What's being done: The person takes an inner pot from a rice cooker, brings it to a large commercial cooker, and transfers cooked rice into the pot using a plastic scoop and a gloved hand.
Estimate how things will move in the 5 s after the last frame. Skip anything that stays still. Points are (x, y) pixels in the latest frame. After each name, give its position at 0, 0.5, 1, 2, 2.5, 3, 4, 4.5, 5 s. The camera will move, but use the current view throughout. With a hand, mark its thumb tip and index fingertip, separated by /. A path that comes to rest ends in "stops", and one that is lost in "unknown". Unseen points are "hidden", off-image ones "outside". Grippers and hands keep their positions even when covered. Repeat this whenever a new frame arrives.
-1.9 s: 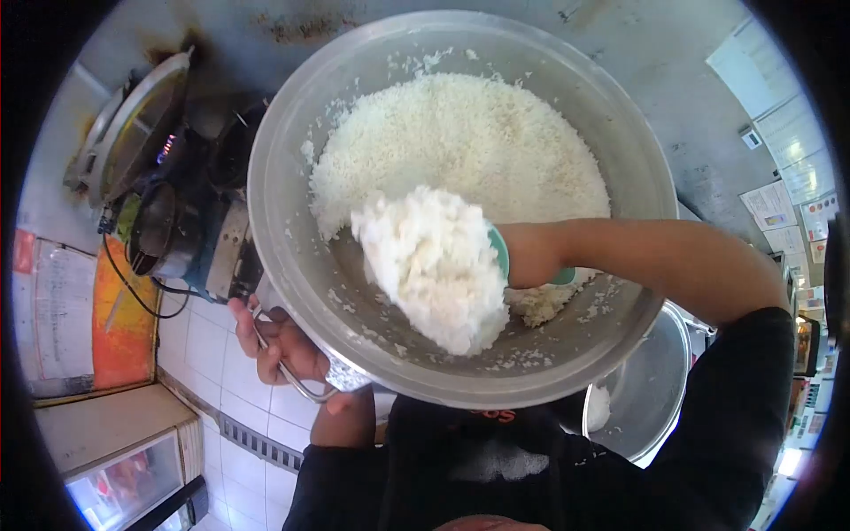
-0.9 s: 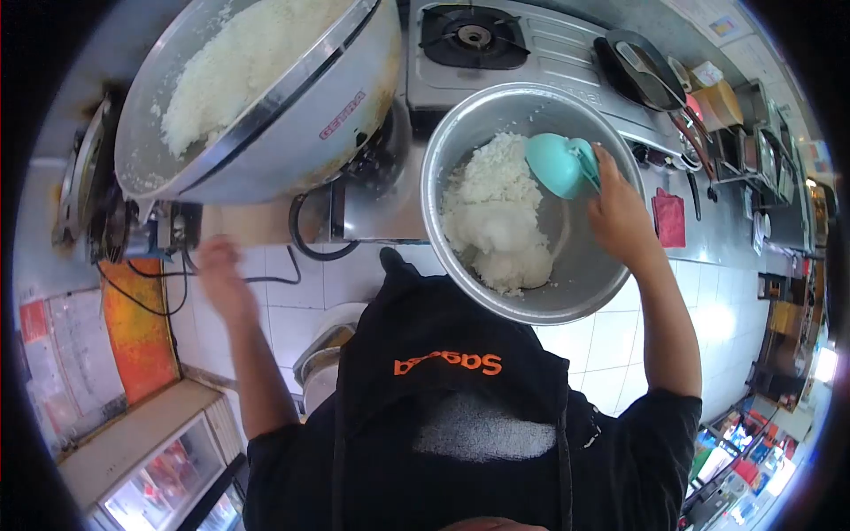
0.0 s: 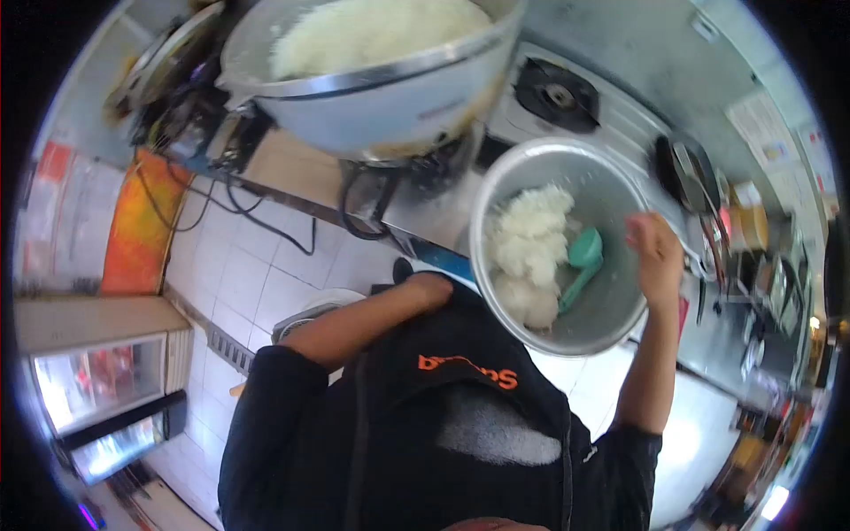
clear plastic glove: hidden (455, 295) (509, 290) (604, 258) (618, 218) (617, 230) hidden hidden hidden
left hand: (436, 305)/(437, 301) (431, 281)/(430, 294) (442, 201)/(467, 224) (599, 315)/(595, 282) (615, 282)/(595, 279) (620, 339)/(620, 331) (633, 323)/(622, 306) (517, 207)/(505, 200) (239, 166)/(234, 159)
right hand: (631, 228)/(624, 223) (606, 267)/(613, 253) (557, 293)/(560, 275) (617, 282)/(621, 280) (591, 282)/(597, 265) (571, 251)/(585, 224) (698, 259)/(700, 209) (642, 200)/(642, 194) (573, 283)/(573, 280)

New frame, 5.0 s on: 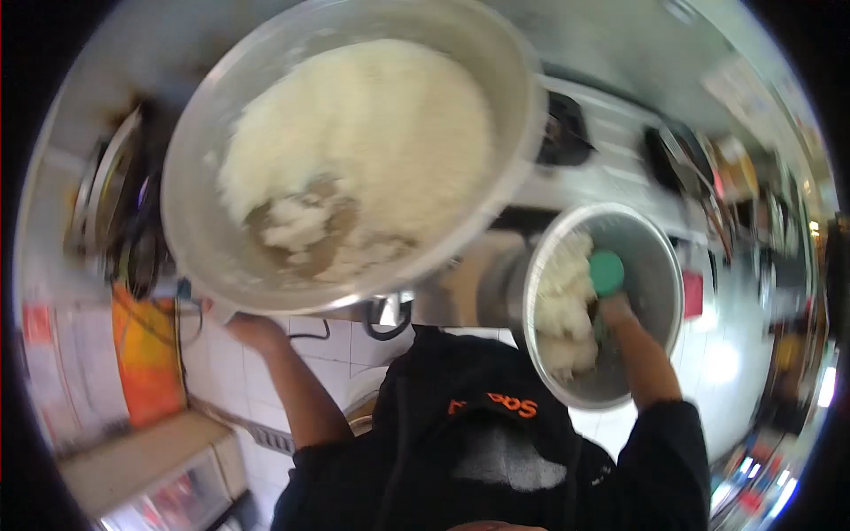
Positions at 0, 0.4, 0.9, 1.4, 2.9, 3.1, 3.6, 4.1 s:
teal plastic rice scoop: (606, 276) (704, 244) (296, 182) (356, 247) (669, 287) (691, 318) (713, 358) (748, 305)
large metal commercial cooker pot: (353, 153) (343, 182) (306, 186) (276, 206) (347, 175) (348, 148) (459, 84) (336, 124)
left hand: (233, 299)/(223, 288) (270, 300)/(228, 302) (239, 341)/(227, 335) (234, 344)/(221, 327) (245, 359)/(226, 325) (282, 365)/(264, 358) (519, 212)/(501, 212) (577, 168)/(562, 140)
right hand: (599, 298)/(597, 294) (692, 273)/(694, 264) (335, 166)/(330, 158) (398, 223)/(393, 214) (681, 310)/(693, 286) (691, 337)/(702, 317) (699, 370)/(696, 369) (740, 314)/(749, 298)

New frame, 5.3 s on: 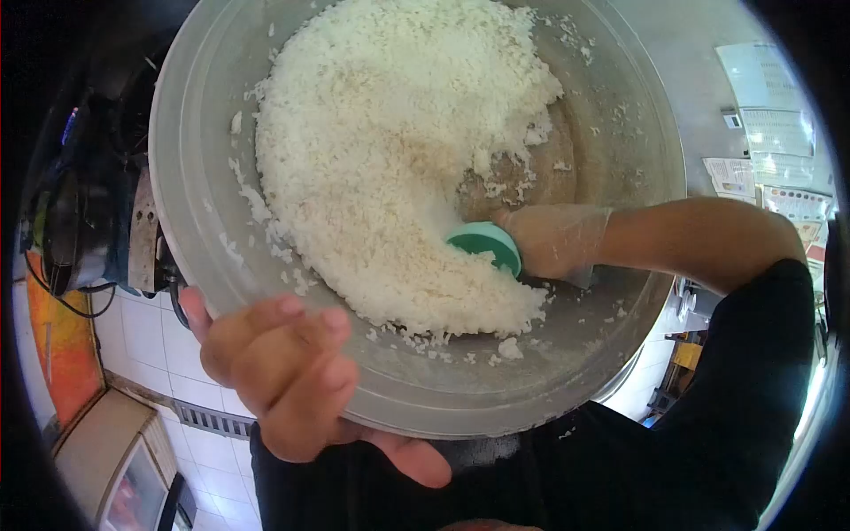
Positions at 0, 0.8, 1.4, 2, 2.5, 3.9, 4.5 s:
teal plastic rice scoop: (485, 247) (468, 263) (574, 239) (712, 209) (629, 315) (605, 378) (605, 378)
large metal commercial cooker pot: (418, 186) (450, 181) (458, 169) (468, 183) (468, 183) (642, 219) (689, 337)
left hand: (429, 489)/(327, 385) (431, 488)/(338, 381) (433, 479)/(279, 400) unknown
right hand: (521, 257)/(511, 242) (493, 293)/(476, 258) (461, 317)/(414, 266) (710, 243)/(715, 161) (650, 326)/(650, 311) (661, 354)/(667, 347) (631, 292)/(633, 285)

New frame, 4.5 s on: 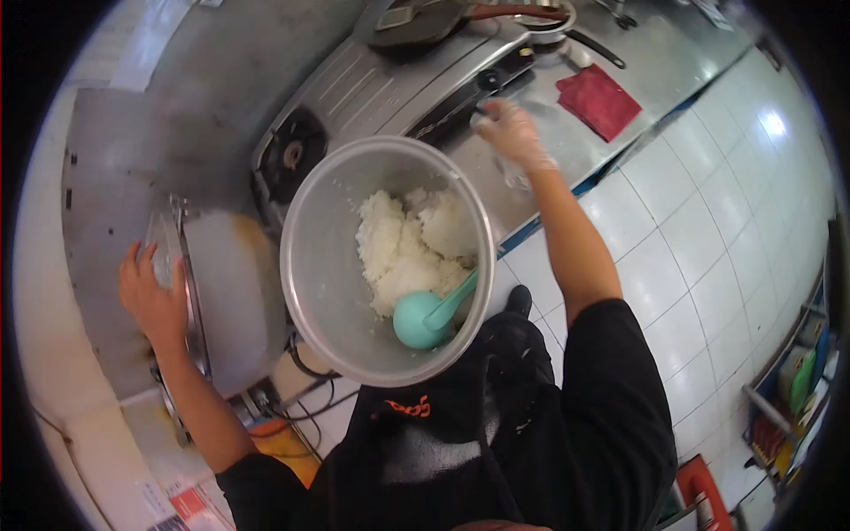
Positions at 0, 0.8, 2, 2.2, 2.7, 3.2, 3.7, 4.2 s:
teal plastic rice scoop: (428, 316) (421, 322) (199, 292) (207, 300) (217, 310) (219, 328) (218, 340) (201, 352)
large metal commercial cooker pot: (173, 319) (201, 306) (180, 338) (182, 340) (194, 330) (190, 329) stops
left hand: (172, 257)/(150, 243) (184, 424)/(185, 409) (164, 406)/(176, 399) (162, 400)/(172, 396) (166, 404)/(173, 398) (169, 406)/(175, 399) (174, 414)/(182, 402) (193, 424)/(190, 396)
right hand: (478, 122)/(484, 106) (460, 298)/(463, 293) (204, 264)/(205, 255) (216, 284)/(220, 275) (227, 304)/(232, 293) (230, 321)/(234, 314) (229, 340)/(237, 333) (212, 360)/(226, 353)

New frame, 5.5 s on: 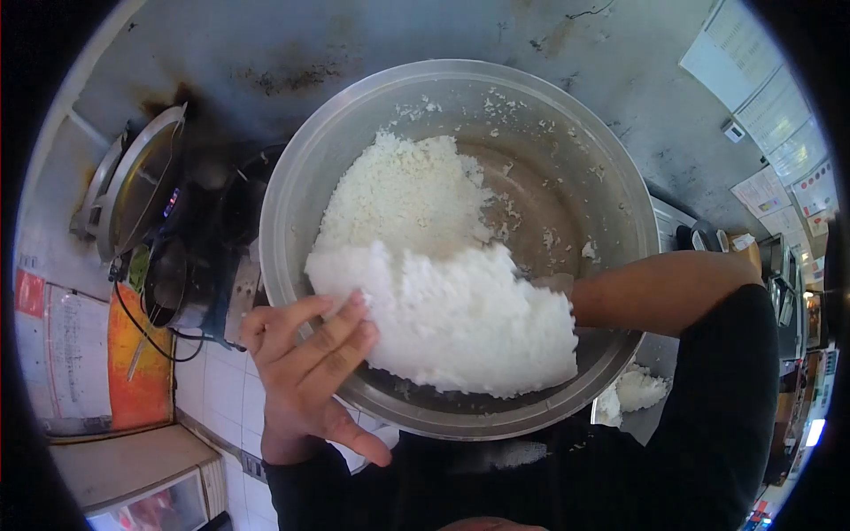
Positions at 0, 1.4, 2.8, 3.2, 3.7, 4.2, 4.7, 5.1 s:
teal plastic rice scoop: hidden hidden (680, 375) (657, 361) (668, 379) (605, 378) (616, 363) (602, 364)
large metal commercial cooker pot: (458, 250) (460, 253) (570, 311) stops
left hand: (400, 471)/(357, 332) (442, 461)/(370, 326) (736, 383)/(769, 351) (652, 385)/(666, 354) (602, 386)/(596, 361) (618, 393)/(604, 350) (576, 387)/(571, 372) (547, 390)/(559, 378)
right hand: (484, 357)/(456, 340) (474, 353)/(447, 340) (731, 350)/(722, 313) (666, 378)/(667, 366) (672, 393)/(683, 365) (607, 399)/(609, 366) (620, 373)/(628, 341) (601, 382)/(617, 351)

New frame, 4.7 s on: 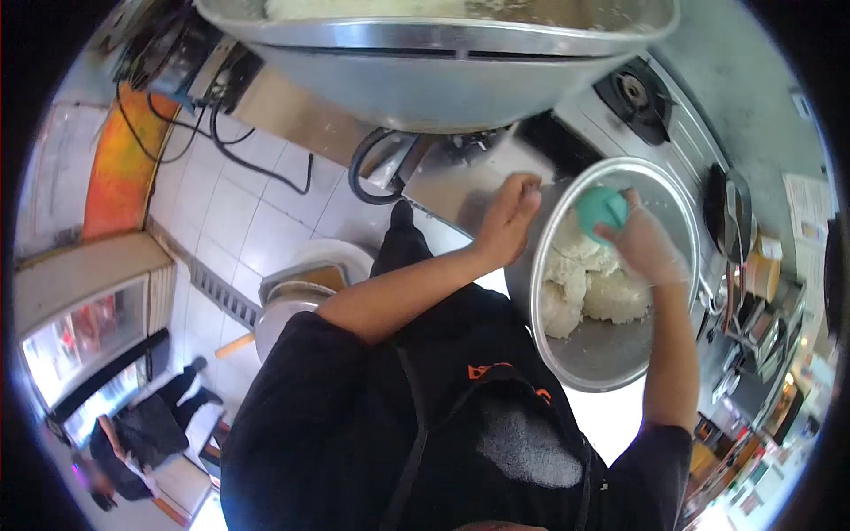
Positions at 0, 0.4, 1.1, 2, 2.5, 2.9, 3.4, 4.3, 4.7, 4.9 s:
teal plastic rice scoop: (602, 212) (582, 211) (664, 284) hidden outside outside outside outside outside outside
large metal commercial cooker pot: (432, 20) (432, 20) (432, 20) outside outside outside outside outside outside outside
left hand: (537, 197)/(537, 183) (497, 193)/(521, 199) (460, 238)/(459, 204) unknown
right hand: (602, 226)/(625, 195) (573, 233)/(607, 207) (665, 309)/(690, 276) unknown

